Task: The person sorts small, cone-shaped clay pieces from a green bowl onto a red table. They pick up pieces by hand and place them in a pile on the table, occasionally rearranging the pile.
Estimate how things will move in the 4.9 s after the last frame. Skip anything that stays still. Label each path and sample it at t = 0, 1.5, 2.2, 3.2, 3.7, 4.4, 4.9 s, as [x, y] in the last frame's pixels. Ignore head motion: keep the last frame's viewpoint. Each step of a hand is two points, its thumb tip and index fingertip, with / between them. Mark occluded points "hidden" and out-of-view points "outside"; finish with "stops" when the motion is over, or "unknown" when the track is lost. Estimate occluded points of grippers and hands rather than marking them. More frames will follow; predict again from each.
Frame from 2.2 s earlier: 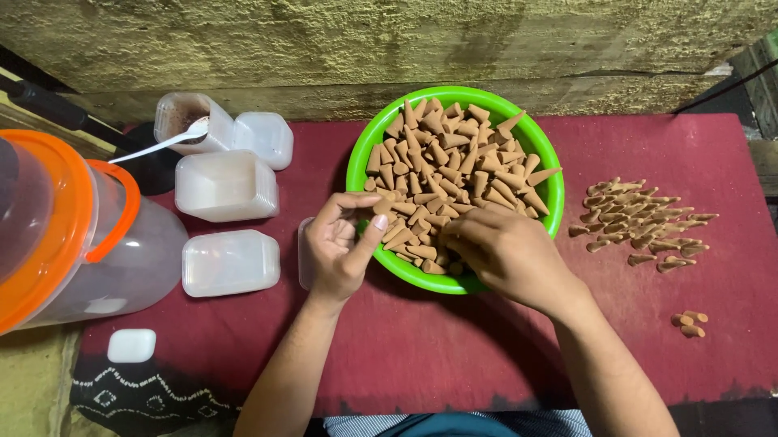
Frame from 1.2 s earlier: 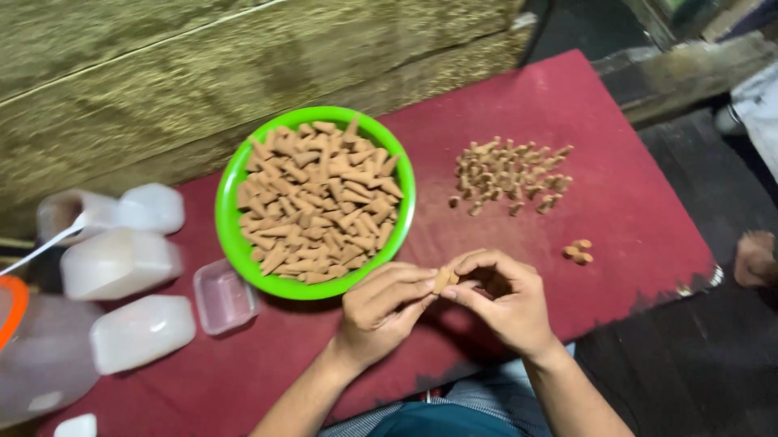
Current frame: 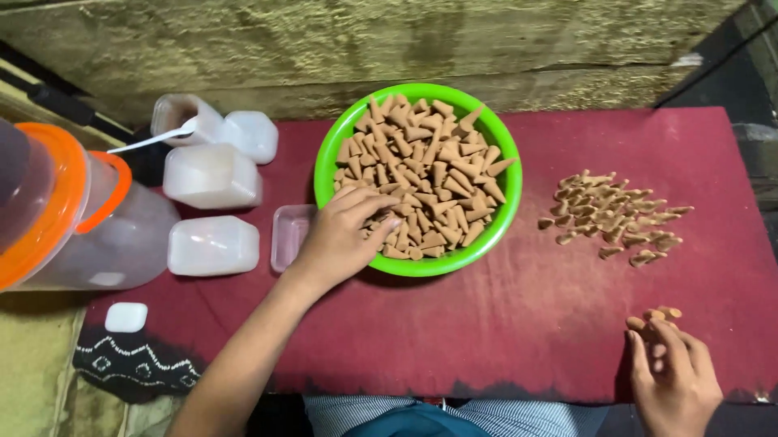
left hand: [398, 220]/[398, 200] [417, 212]/[416, 189] [381, 188]/[386, 182] [407, 212]/[407, 203] [406, 203]/[400, 201] [407, 204]/[416, 203] [412, 205]/[409, 194]
right hand: [638, 326]/[656, 321] [465, 263]/[462, 247] [452, 249]/[451, 228] [444, 235]/[445, 227] [445, 233]/[446, 227] [447, 242]/[432, 229] [459, 229]/[461, 221]

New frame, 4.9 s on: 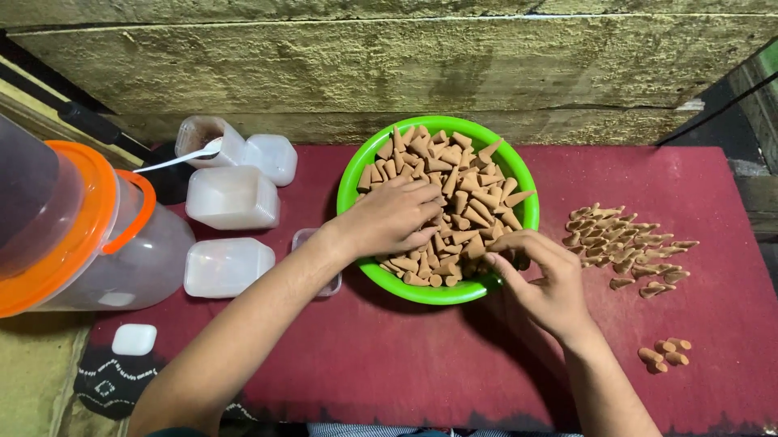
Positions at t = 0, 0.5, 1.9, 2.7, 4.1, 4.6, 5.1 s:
left hand: [433, 232]/[429, 221] [411, 198]/[412, 183] [478, 275]/[487, 243] [438, 230]/[437, 211] [437, 176]/[433, 159] [463, 204]/[476, 177] [438, 183]/[450, 176]
right hand: [484, 258]/[487, 251] [475, 226]/[474, 215] [519, 223]/[511, 214] [510, 244]/[500, 234] stops

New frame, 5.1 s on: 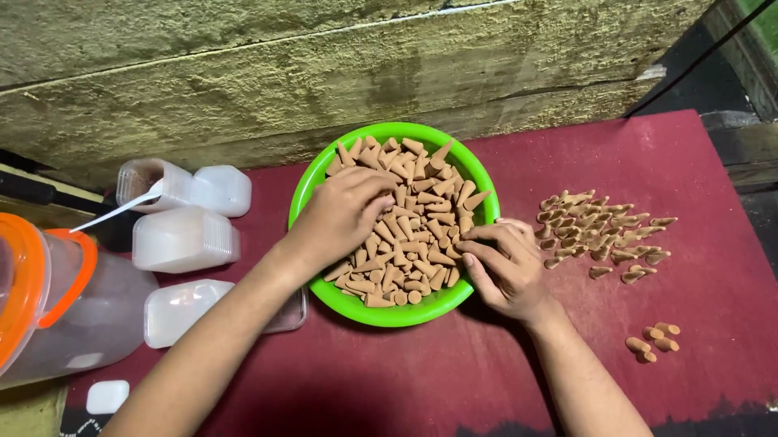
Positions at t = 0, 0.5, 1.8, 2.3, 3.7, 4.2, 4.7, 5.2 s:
small tan clay cone: hidden hidden [457, 280] [475, 259] [472, 253] [478, 248] [463, 273] [489, 377]
small tan clay cone: hidden hidden hidden hidden hidden hidden [438, 288] [475, 379]
left hand: [386, 202]/[398, 192] [377, 209]/[388, 198] [464, 267]/[455, 274] [419, 209]/[403, 206] [402, 210]/[386, 201] [437, 235]/[441, 226] [448, 309]/[442, 280] [485, 390]/[494, 363]
right hand: [467, 255]/[460, 250] [466, 255]/[459, 249] [459, 283]/[461, 278] [477, 267]/[477, 260] [479, 265]/[477, 257] [482, 261]/[484, 250] [463, 281]/[470, 275] [509, 398]/[497, 378]

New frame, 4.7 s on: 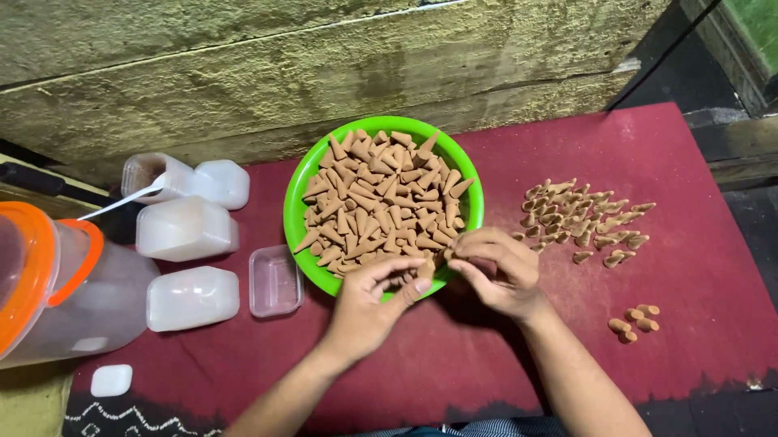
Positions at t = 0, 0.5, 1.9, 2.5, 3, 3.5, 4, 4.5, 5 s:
small tan clay cone: [449, 254] [470, 349] [634, 313] stops
small tan clay cone: [425, 268] [458, 354] [647, 323] stops
small tan clay cone: hidden hidden hidden hidden [481, 258] [637, 299] [626, 300] [617, 300] [617, 300]
left hand: [432, 284]/[428, 259] [469, 362]/[477, 336] [367, 329]/[368, 316] [338, 324]/[342, 313] [340, 323]/[343, 309] [343, 321]/[346, 311] [344, 325]/[346, 312] [346, 328]/[350, 314] [342, 330]/[347, 318]
right hand: [447, 259]/[453, 253] [488, 365]/[478, 347] [600, 345]/[608, 335] [413, 227]/[416, 210] [467, 271]/[473, 257] [662, 313]/[652, 300] [615, 301]/[624, 287] [392, 233]/[393, 205] [401, 212]/[409, 216]

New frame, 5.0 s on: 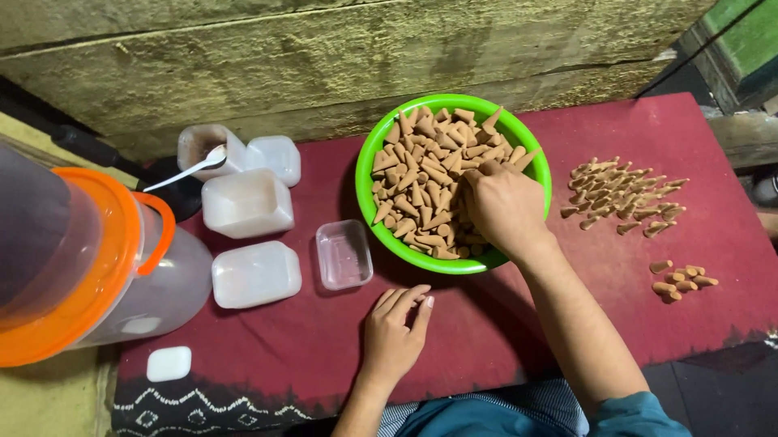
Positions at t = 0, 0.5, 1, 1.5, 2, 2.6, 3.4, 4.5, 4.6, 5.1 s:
small tan clay cone: hidden hidden [513, 247] [566, 221] [555, 225] [553, 225] hidden hidden hidden hidden
left hand: [427, 300]/[428, 288] [427, 298]/[426, 287] [495, 292]/[490, 265] [488, 219]/[494, 202] [480, 172]/[466, 160] [472, 159]/[463, 147] [455, 137]/[450, 127] [446, 152]/[441, 146] stops
right hand: [471, 186]/[478, 190] [484, 188]/[482, 181] [529, 251]/[530, 231] [574, 235]/[570, 215] [561, 242]/[562, 219] [558, 243]/[567, 225] [507, 185]/[502, 172] [475, 185]/[482, 165] [471, 182]/[478, 166] [475, 183]/[475, 169]

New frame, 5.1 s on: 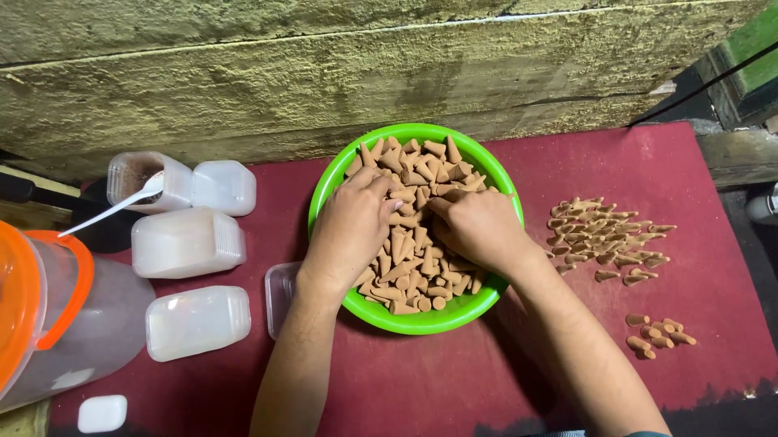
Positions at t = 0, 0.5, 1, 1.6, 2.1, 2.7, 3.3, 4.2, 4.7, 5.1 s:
small tan clay cone: hidden hidden hidden hidden hidden [488, 202] [555, 301] [721, 392] [689, 366] [681, 364]
left hand: [399, 203]/[395, 192] [397, 203]/[396, 194] [396, 203]/[396, 193] [393, 206]/[391, 198] [397, 207]/[393, 200] [395, 208]/[396, 199] [443, 232]/[454, 205] [435, 223]/[449, 214] [435, 222]/[446, 224] [456, 230]/[459, 217]
right hand: [439, 227]/[441, 209] [455, 260]/[447, 249] [438, 267]/[435, 245] [463, 182]/[459, 164] [442, 219]/[439, 210] [485, 215]/[485, 185] [561, 309]/[573, 300] [714, 398]/[761, 411] [681, 374]/[707, 368] [689, 387]/[718, 384]

